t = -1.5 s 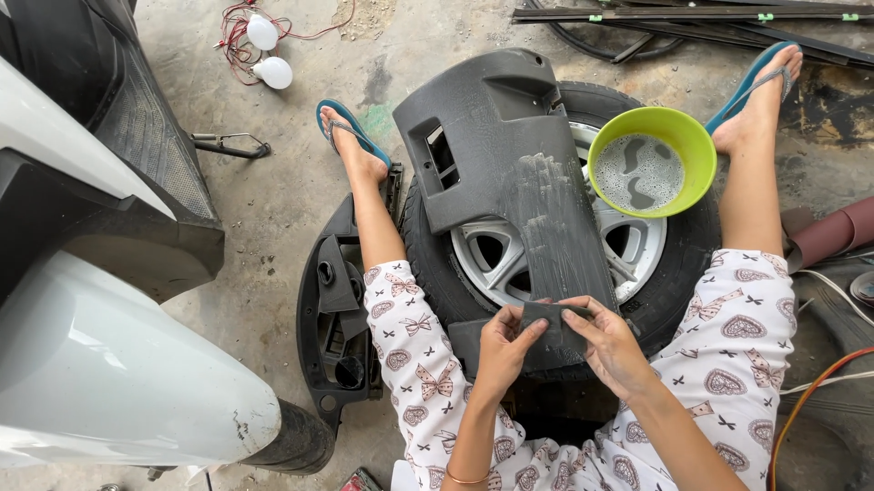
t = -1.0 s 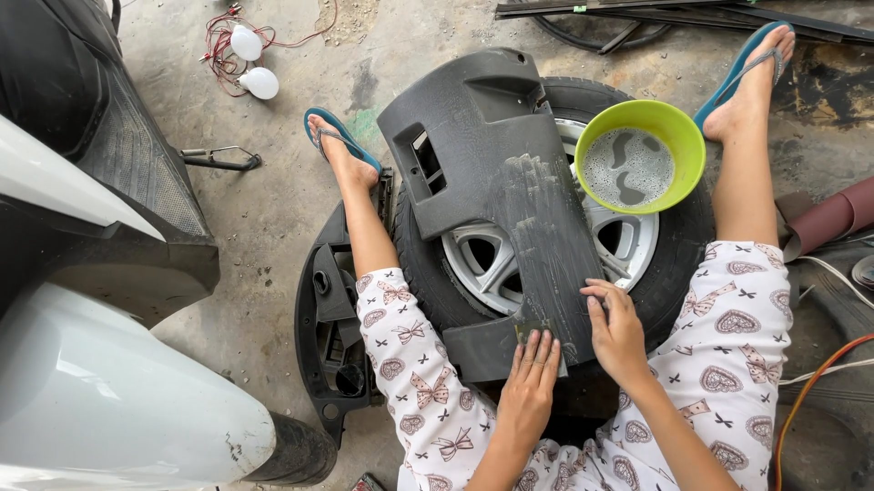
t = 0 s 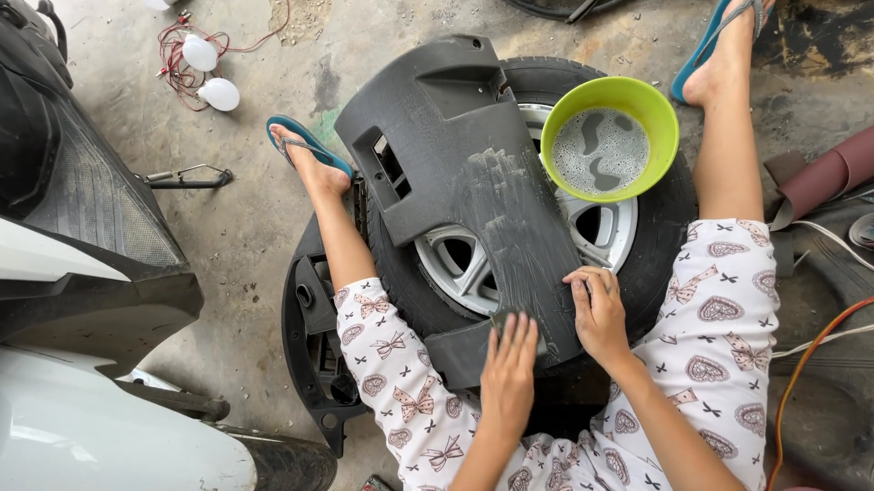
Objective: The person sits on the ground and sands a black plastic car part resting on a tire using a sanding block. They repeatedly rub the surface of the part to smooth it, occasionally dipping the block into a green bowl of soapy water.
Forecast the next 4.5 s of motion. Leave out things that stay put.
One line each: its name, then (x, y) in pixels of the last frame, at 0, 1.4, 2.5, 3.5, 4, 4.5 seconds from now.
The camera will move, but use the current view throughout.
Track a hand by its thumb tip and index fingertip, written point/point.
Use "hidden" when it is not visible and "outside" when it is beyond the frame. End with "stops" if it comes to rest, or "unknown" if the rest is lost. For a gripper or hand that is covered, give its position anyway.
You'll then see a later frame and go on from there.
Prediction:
small dark sandpaper piece: (515, 331) (526, 343) (543, 281) (492, 172) (492, 165) (507, 163)
left hand: (509, 357)/(535, 324) (528, 363)/(545, 334) (550, 299)/(565, 291) (515, 195)/(522, 182) (515, 184)/(523, 170) (526, 180)/(534, 173)
right hand: (578, 283)/(566, 284) (589, 291)/(575, 291) (632, 270)/(610, 274) (631, 266)/(612, 266) stops

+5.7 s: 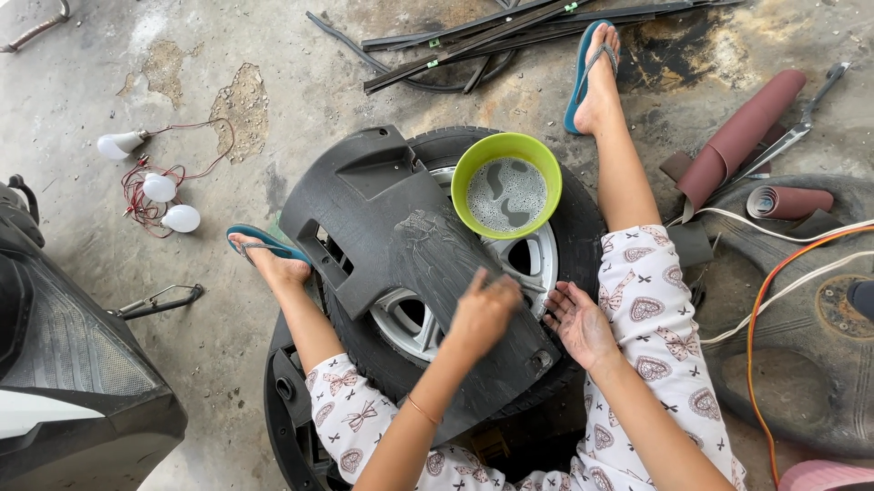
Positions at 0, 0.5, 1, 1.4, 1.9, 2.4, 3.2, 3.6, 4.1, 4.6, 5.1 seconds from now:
small dark sandpaper piece: (504, 291) (530, 319) (549, 351) (531, 340) (538, 351) (512, 339) (435, 256) (413, 253) (388, 256) (382, 256) (406, 269)
left hand: (515, 298)/(518, 297) (539, 333)/(546, 333) (555, 375)/(563, 373) (540, 349)/(549, 347) (534, 376)/(550, 362) (503, 351)/(532, 346) (443, 274)/(460, 255) (427, 268)/(432, 250) (404, 270)/(407, 248) (396, 274)/(395, 251) (419, 289)/(415, 262)
right hand: (571, 284)/(559, 284) (587, 273)/(574, 271) (586, 271)/(570, 271) (582, 273)/(566, 274) (582, 273)/(566, 275) (577, 273)/(563, 276) (576, 274)/(562, 276) (578, 274)/(562, 276) (576, 276)/(559, 279) stops

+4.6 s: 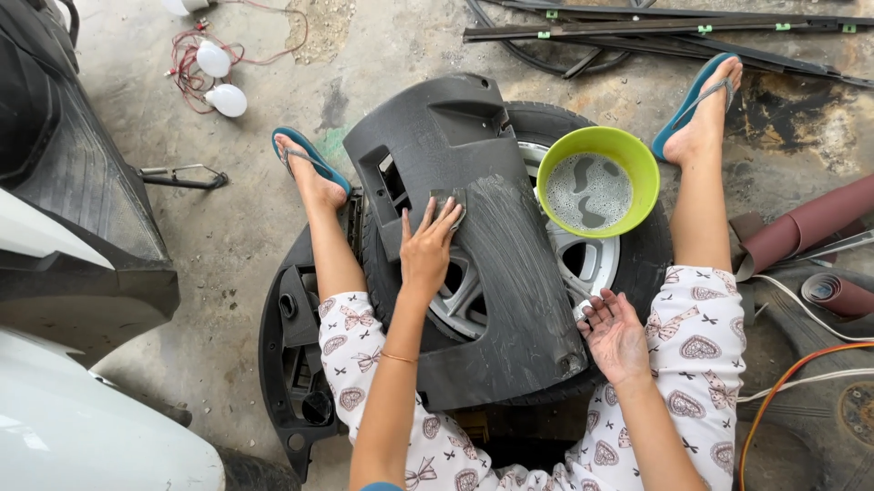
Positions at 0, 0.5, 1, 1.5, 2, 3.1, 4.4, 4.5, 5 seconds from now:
small dark sandpaper piece: (445, 206) (465, 227) (480, 241) (509, 325) (544, 272) (479, 218) (513, 321) (522, 338) (524, 270)
left hand: (452, 228)/(461, 205) (471, 251)/(478, 223) (482, 259)/(494, 235) (496, 338)/(513, 327) (488, 300)/(469, 284) (461, 311)/(475, 289) (467, 298)/(473, 288) (469, 293)/(474, 281) (486, 262)/(475, 257)
right hand: (622, 294)/(603, 291) (622, 293)/(603, 290) (622, 295)/(603, 292) (530, 339)/(546, 286) (535, 268)/(526, 249) (482, 246)/(461, 216) (518, 344)/(498, 310) (524, 362)/(509, 329) (528, 297)/(514, 259)

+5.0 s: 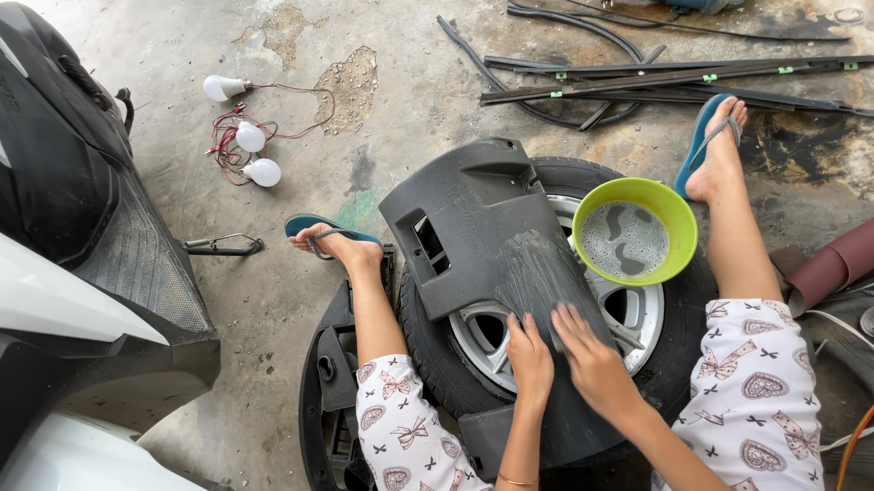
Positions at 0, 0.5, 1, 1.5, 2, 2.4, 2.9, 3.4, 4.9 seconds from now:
small dark sandpaper piece: (567, 325) (559, 253) (584, 307) (595, 335) (601, 353) (549, 260) (547, 291) (557, 361) (547, 290)
left hand: (526, 317)/(512, 312) (539, 312)/(520, 313) (565, 316)/(511, 312) (532, 315)/(516, 310) (533, 313)/(523, 316) (533, 314)/(527, 316) (528, 313)/(516, 311) (510, 315)/(532, 328) (524, 331)/(537, 342)
right hand: (574, 351)/(556, 314) (554, 270)/(545, 245) (576, 330)/(575, 294) (593, 358)/(590, 320) (600, 374)/(588, 338) (545, 280)/(534, 250) (548, 312)/(531, 283) (563, 386)/(537, 355) (544, 309)/(530, 278)

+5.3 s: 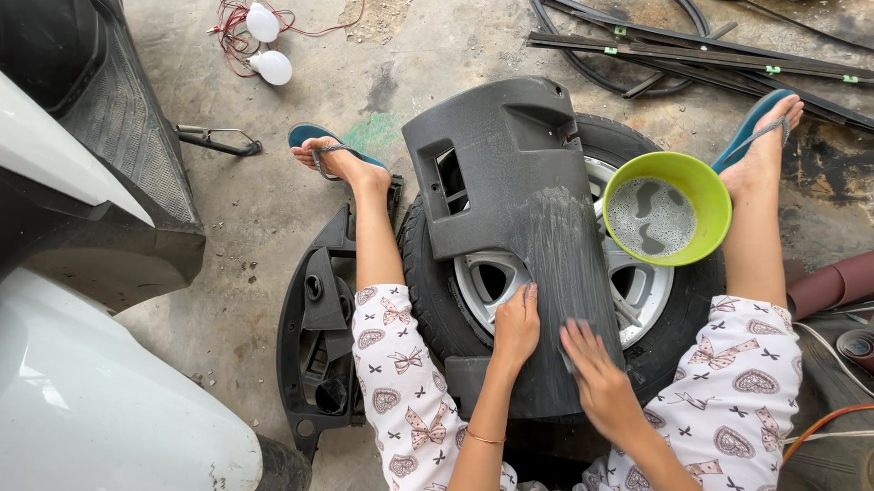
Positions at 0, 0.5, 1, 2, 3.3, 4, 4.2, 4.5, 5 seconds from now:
small dark sandpaper piece: (578, 344) (565, 319) (535, 220) (518, 256) (589, 350) (608, 356) (585, 248) (601, 286) (588, 245)
left hand: (530, 285)/(537, 297) (531, 288)/(535, 310) (530, 287)/(531, 312) (501, 282)/(524, 289) (549, 297)/(551, 267) (556, 301)/(570, 277) stops
right hand: (575, 365)/(559, 332) (575, 344)/(555, 306) (542, 240)/(520, 210) (519, 269)/(497, 247) (597, 375)/(583, 335) (605, 377)/(597, 339) (576, 260)/(583, 228) (591, 302)/(599, 269) (575, 257)/(587, 227)

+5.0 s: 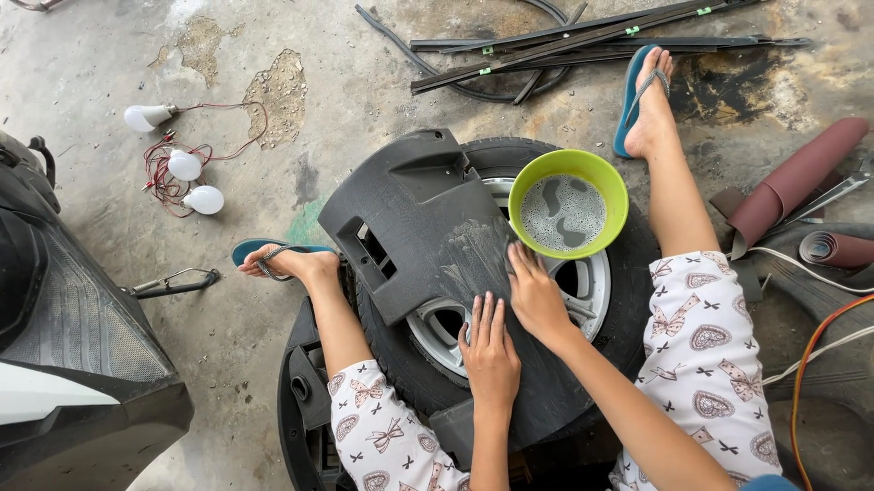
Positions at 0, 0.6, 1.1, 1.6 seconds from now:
small dark sandpaper piece: (518, 261) (524, 281) (542, 295) (533, 280)
right hand: (510, 276)/(511, 244) (520, 294)/(515, 266) (541, 310)/(536, 280) (532, 296)/(527, 265)

